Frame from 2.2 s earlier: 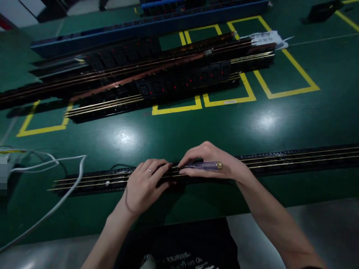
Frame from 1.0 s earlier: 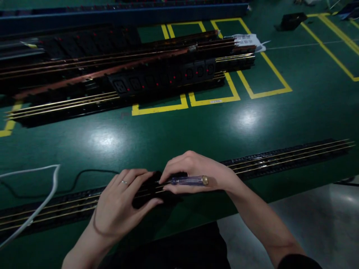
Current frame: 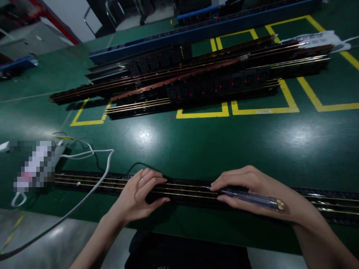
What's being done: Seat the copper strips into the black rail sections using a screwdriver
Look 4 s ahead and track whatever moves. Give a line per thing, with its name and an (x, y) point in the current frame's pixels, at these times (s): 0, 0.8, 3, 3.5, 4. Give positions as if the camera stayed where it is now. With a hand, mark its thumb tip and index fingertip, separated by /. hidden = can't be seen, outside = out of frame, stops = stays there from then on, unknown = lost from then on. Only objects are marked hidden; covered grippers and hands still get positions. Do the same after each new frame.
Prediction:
clear-handled screwdriver: (250, 198) (255, 204) (232, 206) (241, 207) (246, 209)
long black rail with copper strips: (194, 193) (183, 202) (175, 194) (173, 195) (168, 196)
left hand: (167, 196)/(168, 180) (160, 209)/(156, 191) (178, 206)/(177, 181) (181, 201)/(180, 186) (198, 204)/(196, 185)
right hand: (223, 199)/(211, 193) (226, 207)/(215, 201) (214, 210)/(203, 196) (216, 208)/(208, 198) (223, 209)/(215, 199)

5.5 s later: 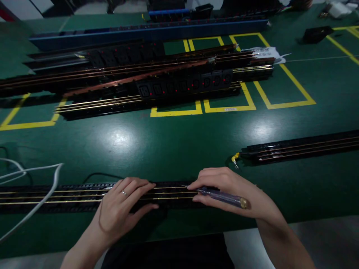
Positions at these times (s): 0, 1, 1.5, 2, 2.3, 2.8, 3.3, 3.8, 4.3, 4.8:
clear-handled screwdriver: (219, 196) (218, 196) (219, 195) (233, 174) (181, 185) (195, 194) (210, 203) (294, 217) (214, 202) (186, 206)
long black rail with copper strips: (101, 197) (93, 197) (90, 196) (45, 186) (2, 194) (47, 196) (110, 195) (157, 197) (193, 196) (216, 197)
left hand: (152, 200)/(155, 184) (123, 206)/(128, 187) (136, 201)/(139, 182) (133, 185)/(135, 168) (103, 185)/(102, 169) (107, 201)/(96, 173) (157, 205)/(145, 180) (113, 201)/(110, 183) (113, 209)/(106, 190) (119, 212)/(111, 196)
right hand: (197, 201)/(187, 192) (197, 202)/(189, 196) (197, 199)/(191, 193) (206, 174)/(201, 176) (168, 191)/(167, 168) unknown

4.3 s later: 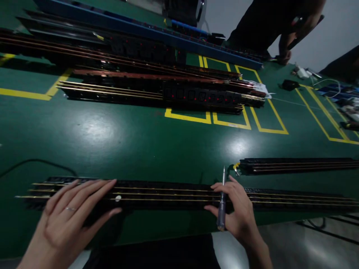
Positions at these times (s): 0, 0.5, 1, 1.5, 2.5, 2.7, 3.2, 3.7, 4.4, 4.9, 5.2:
clear-handled screwdriver: (222, 202) (199, 205) (164, 212) (188, 220) (172, 224) (196, 217) (194, 211) (217, 210) (208, 212) (205, 208) (200, 214)
long black rail with copper strips: (205, 196) (228, 197) (215, 198) (216, 196) (221, 199) (223, 200) (213, 197) (206, 198) (183, 198) (174, 200) (170, 199)
left hand: (116, 205)/(116, 183) (124, 209)/(120, 190) (121, 219)/(118, 188) (144, 213)/(144, 192) (131, 216)/(139, 185) (162, 207)/(167, 189) (138, 210)/(138, 185) (138, 207)/(136, 187) (149, 205)/(157, 185) (162, 200)/(170, 188) (141, 208)/(146, 187)
right hand: (206, 206)/(216, 190) (181, 214)/(188, 191) (149, 223)/(156, 195) (166, 227)/(167, 195) (142, 214)/(144, 213) (165, 206)/(166, 211) (169, 203)/(169, 206) (190, 195)/(188, 198) (182, 199)/(187, 205) (179, 197)/(185, 204) (175, 202)/(179, 205)

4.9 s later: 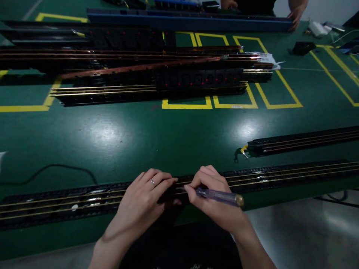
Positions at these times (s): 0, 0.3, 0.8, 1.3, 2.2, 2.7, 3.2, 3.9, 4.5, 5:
clear-handled screwdriver: (213, 195) (209, 201) (201, 201) (207, 195) (234, 195) (228, 197) (240, 196) (233, 198) (214, 200) (238, 192)
long black rail with copper strips: (182, 190) (178, 190) (173, 189) (167, 190) (159, 192) (146, 192) (139, 193) (125, 198) (103, 199) (99, 199)
left hand: (171, 191)/(177, 180) (151, 201)/(153, 181) (165, 190)/(177, 182) (162, 201)/(162, 177) (176, 196)/(181, 175) (142, 199)/(150, 180) (156, 197)/(161, 180) (171, 197)/(170, 182) (172, 193)/(171, 179) (152, 198)/(151, 182)
right hand: (185, 187)/(193, 193) (182, 192)/(187, 194) (176, 190)/(180, 195) (182, 188)/(187, 191) (206, 187)/(211, 190) (203, 188)/(207, 193) (210, 188)/(214, 193) (205, 190)/(209, 194) (191, 189)/(194, 193) (211, 184)/(216, 189)

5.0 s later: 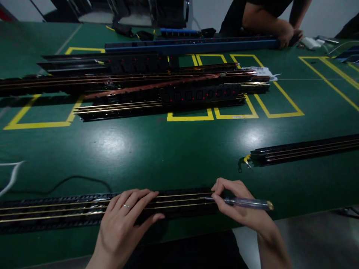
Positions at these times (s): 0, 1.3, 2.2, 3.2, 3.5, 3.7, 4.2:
clear-handled screwdriver: (242, 203) (186, 232) (280, 199) (225, 209) (249, 203) (258, 206) (189, 202)
long black rail with copper strips: (109, 208) (98, 214) (143, 200) (205, 198) (223, 196) (228, 193) (233, 192)
left hand: (157, 208)/(157, 192) (95, 215)/(91, 195) unknown
right hand: (214, 194)/(220, 200) (170, 220)/(170, 201) (259, 197)/(255, 180) (215, 210)/(213, 186) (235, 204)/(233, 188) (244, 201)/(241, 183) (162, 197)/(159, 204)

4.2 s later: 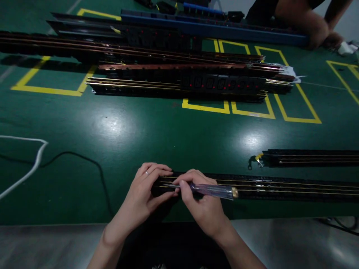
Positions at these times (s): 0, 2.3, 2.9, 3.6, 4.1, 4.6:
clear-handled screwdriver: (206, 190) (233, 198) (240, 205) (275, 198) (275, 205) (258, 207)
long black rail with copper strips: (252, 187) (188, 190) (182, 188) (182, 186) (174, 186) (164, 183)
left hand: (172, 189)/(172, 175) (176, 195)/(178, 171) (163, 202)/(161, 176) unknown
right hand: (180, 181)/(175, 187) (201, 197)/(205, 196) (210, 192)/(212, 195) (240, 186)/(242, 194) (236, 191)/(236, 195) (220, 190)/(221, 195)

